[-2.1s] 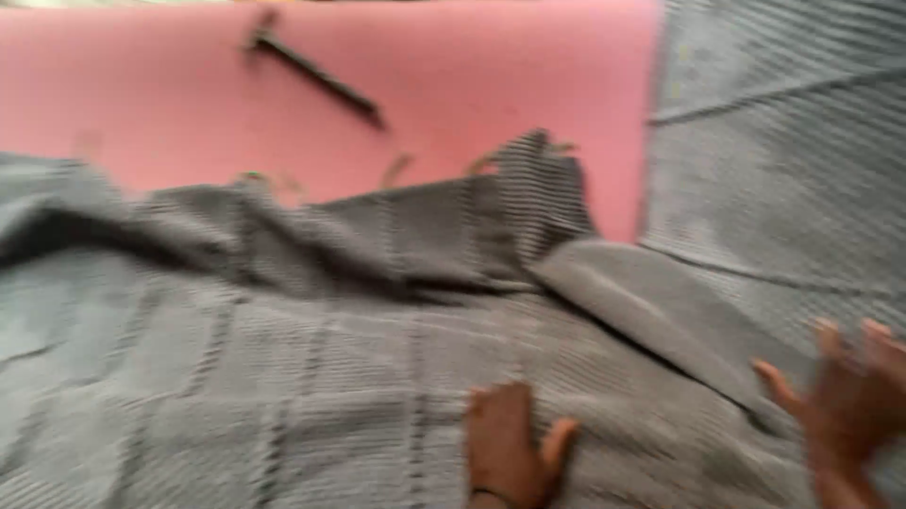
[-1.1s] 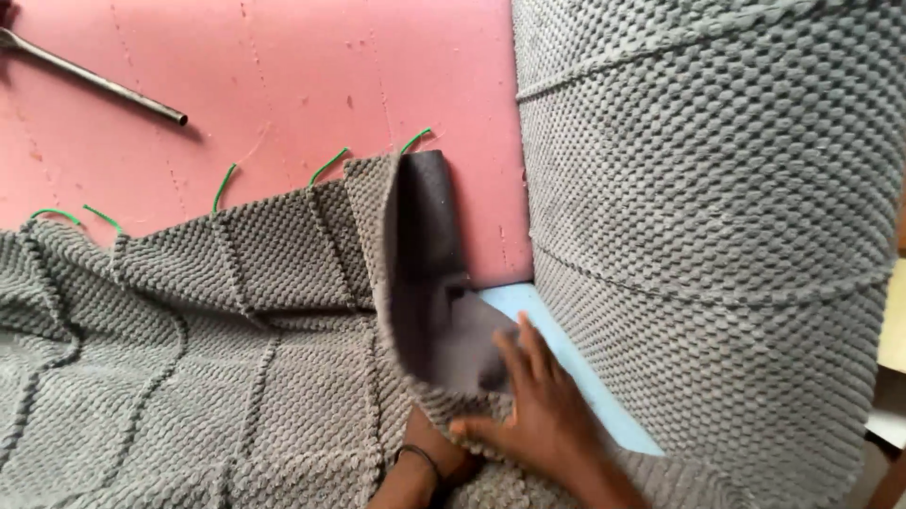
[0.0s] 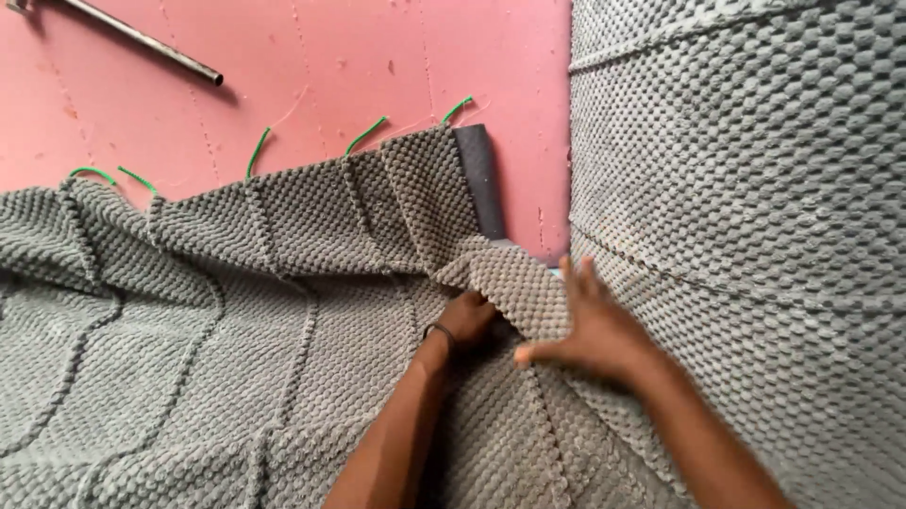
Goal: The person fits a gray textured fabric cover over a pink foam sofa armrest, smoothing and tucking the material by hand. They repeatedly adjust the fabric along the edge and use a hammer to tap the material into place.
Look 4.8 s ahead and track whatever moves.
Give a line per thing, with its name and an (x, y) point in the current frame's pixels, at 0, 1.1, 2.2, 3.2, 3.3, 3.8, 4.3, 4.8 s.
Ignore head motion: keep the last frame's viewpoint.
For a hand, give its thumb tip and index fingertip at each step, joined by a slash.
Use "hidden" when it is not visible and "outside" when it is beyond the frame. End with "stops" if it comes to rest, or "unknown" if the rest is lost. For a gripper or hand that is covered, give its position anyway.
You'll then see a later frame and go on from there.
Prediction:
gray textured fabric cover: (269, 361) (277, 348) (275, 355) (303, 358) (302, 363) (289, 384) (252, 421) (250, 433)
left hand: (502, 304)/(489, 307) (517, 311)/(509, 308) (508, 303)/(491, 308) (509, 304)/(504, 291) (506, 304)/(501, 294) (532, 319)/(514, 316) outside outside
right hand: (507, 359)/(570, 262) (547, 276)/(551, 268) (586, 341)/(590, 311) (745, 479)/(787, 435) (759, 463)/(781, 425) unknown

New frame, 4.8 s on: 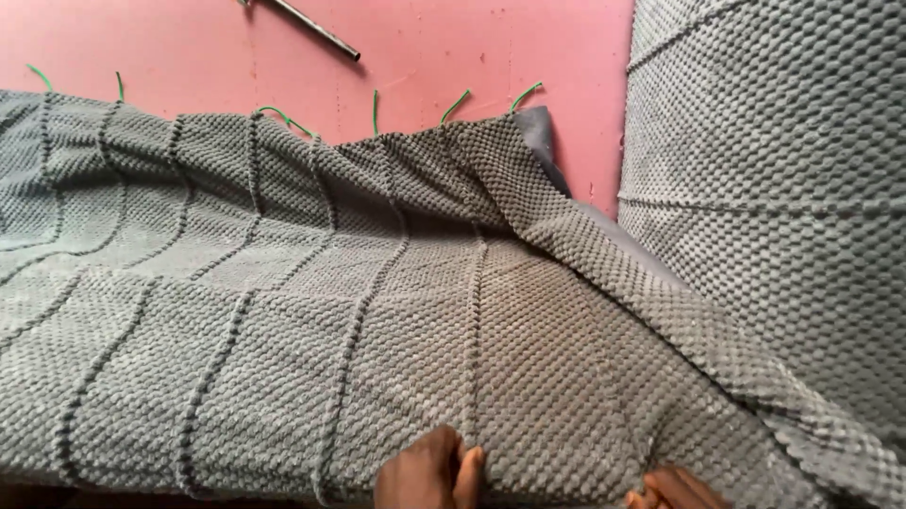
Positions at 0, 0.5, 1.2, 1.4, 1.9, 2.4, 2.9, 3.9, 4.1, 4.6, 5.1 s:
gray textured fabric cover: (347, 297) (327, 305) (263, 303) (259, 303) (280, 305) (279, 292) (276, 269) (282, 223) (278, 233) (304, 250) (302, 256)
left hand: (479, 453)/(454, 468) (494, 449)/(466, 474) (482, 457)/(463, 472) (487, 450)/(471, 461) (398, 320)/(346, 298) (400, 322)/(345, 299) (328, 238)/(315, 237) (337, 185)/(331, 188) (344, 207)/(335, 203) (401, 267)/(389, 250) (409, 255)/(415, 251)

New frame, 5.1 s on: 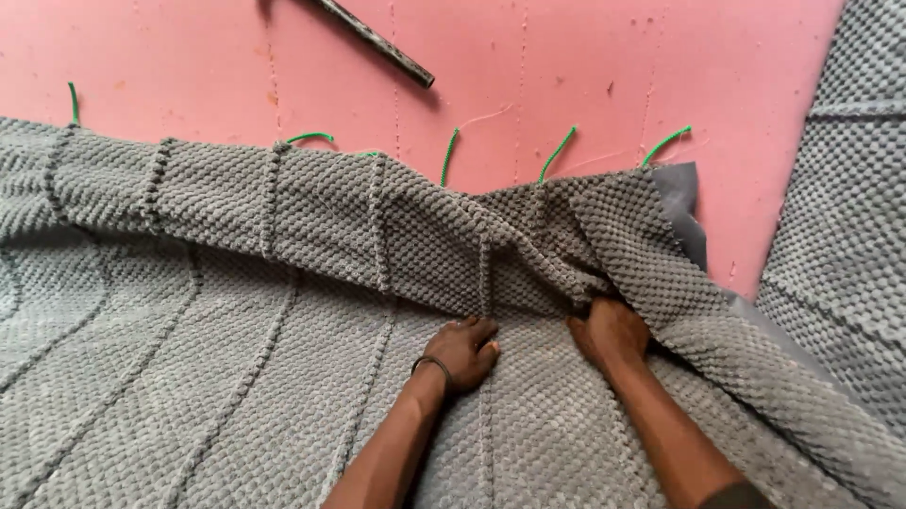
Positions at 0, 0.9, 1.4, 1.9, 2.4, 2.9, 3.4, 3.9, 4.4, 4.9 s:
gray textured fabric cover: (354, 339) (394, 324) (432, 335) (427, 337) (429, 343) (458, 345) (612, 454) (547, 482) outside outside
left hand: (498, 345)/(497, 330) (637, 372)/(601, 334) (695, 369)/(679, 346) (688, 362)/(678, 341) (675, 360)/(666, 344) (665, 354)/(662, 328) outside/(871, 505) outside outside outside
right hand: (570, 319)/(597, 330) (736, 305)/(746, 329) (740, 282)/(778, 260) (720, 317)/(712, 310) (720, 311)/(728, 283) (767, 358)/(766, 362) outside outside outside outside

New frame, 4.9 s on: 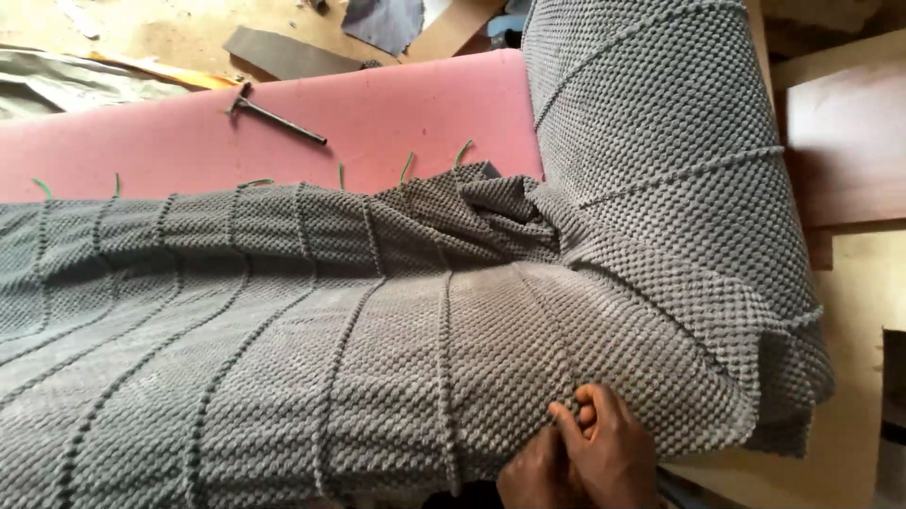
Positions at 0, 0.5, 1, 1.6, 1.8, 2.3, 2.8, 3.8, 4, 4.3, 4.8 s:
gray textured fabric cover: (311, 332) (318, 344) (272, 355) (329, 338) (347, 330) (282, 339) (295, 329) (326, 335) (318, 339) (289, 340) (317, 318)
left hand: (573, 440)/(562, 449) (595, 459)/(578, 458) (394, 346)/(389, 346) (514, 357)/(493, 330) (525, 360)/(497, 338) (519, 365)/(489, 352) (523, 341)/(491, 331) (627, 341)/(572, 316) (626, 343)/(570, 318) (620, 344)/(564, 318) (590, 320)/(548, 308)
right hand: (555, 410)/(579, 406) (590, 434)/(602, 443) (591, 428)/(614, 439) (557, 398)/(574, 346) (574, 384)/(592, 332) (687, 337)/(698, 344) (644, 351)/(666, 326) (666, 340)/(724, 361) (632, 319)/(650, 314) (574, 293)/(607, 285) (576, 280)/(586, 279)

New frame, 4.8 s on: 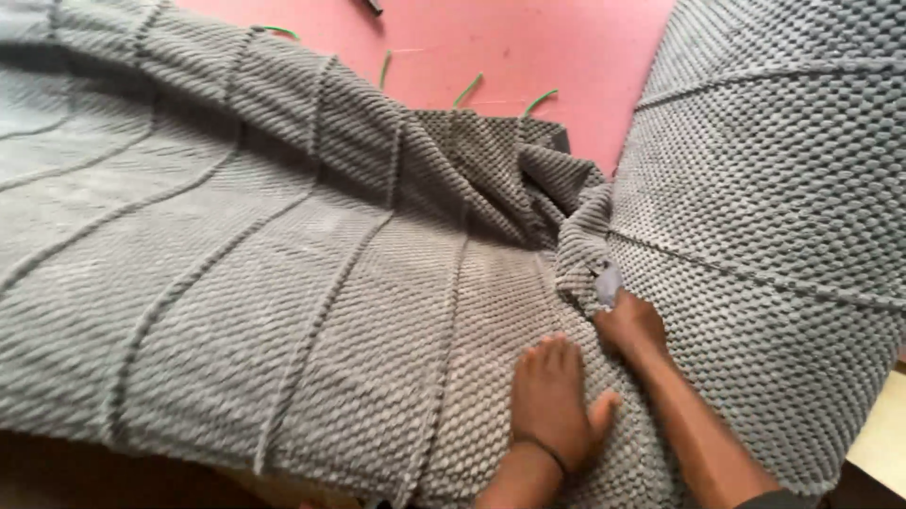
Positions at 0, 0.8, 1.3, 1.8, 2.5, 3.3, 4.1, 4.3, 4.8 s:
gray textured fabric cover: (311, 247) (325, 219) (335, 209) (325, 212) (318, 198) (341, 196) (304, 201) (281, 200) (232, 238)
left hand: (611, 395)/(570, 356) (541, 269)/(530, 270) (540, 264)/(532, 264) (553, 277)/(544, 271) (497, 238)/(492, 239) (521, 261)/(516, 258) (516, 296)/(508, 278) (473, 308)/(468, 290) (385, 432)/(325, 381)
right hand: (604, 316)/(612, 314) (595, 297)/(622, 289) (592, 242)/(599, 224) (554, 253)/(545, 269) (511, 160)/(539, 111) (520, 227)/(526, 225) (543, 288)/(546, 270) (498, 327)/(503, 300) (399, 493)/(420, 418)

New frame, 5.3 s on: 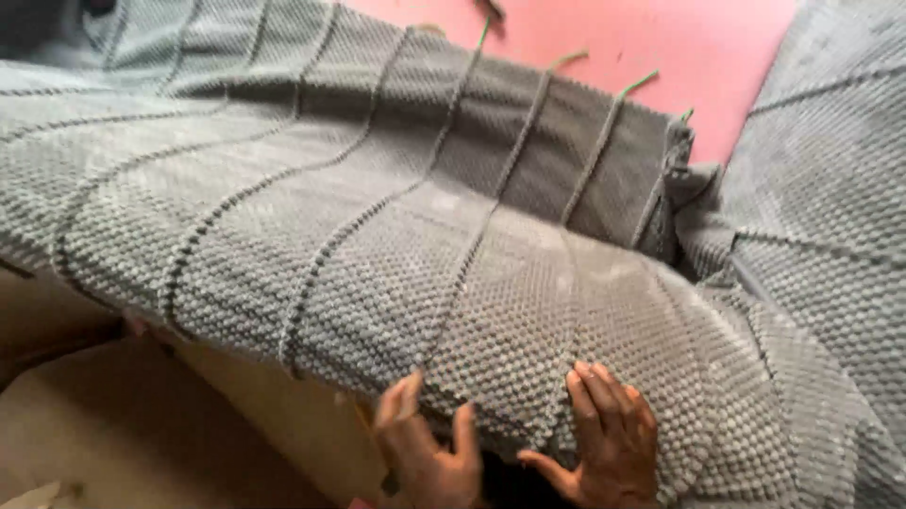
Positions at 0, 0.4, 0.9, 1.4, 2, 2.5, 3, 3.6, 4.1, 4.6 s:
gray textured fabric cover: (403, 212) (346, 217) (319, 197) (319, 178) (364, 185) (372, 190) (376, 181) (377, 170) (382, 169) (358, 172)
left hand: (465, 405)/(415, 378) (413, 416)/(406, 400) (411, 423)/(412, 411) (372, 263)/(359, 248) (419, 210)/(410, 202) (431, 199)/(411, 196) (431, 204)/(418, 209) (418, 187)/(408, 193) (449, 217)/(435, 189) (439, 205)/(442, 196)
right hand: (524, 446)/(572, 375) (524, 349)/(546, 306) (377, 318)/(429, 272) (412, 280)/(463, 263) (426, 233)/(469, 232) (482, 210)/(493, 218) (485, 208)/(497, 224) (480, 197)/(486, 210) (486, 209)/(492, 214) (443, 211)/(457, 213)

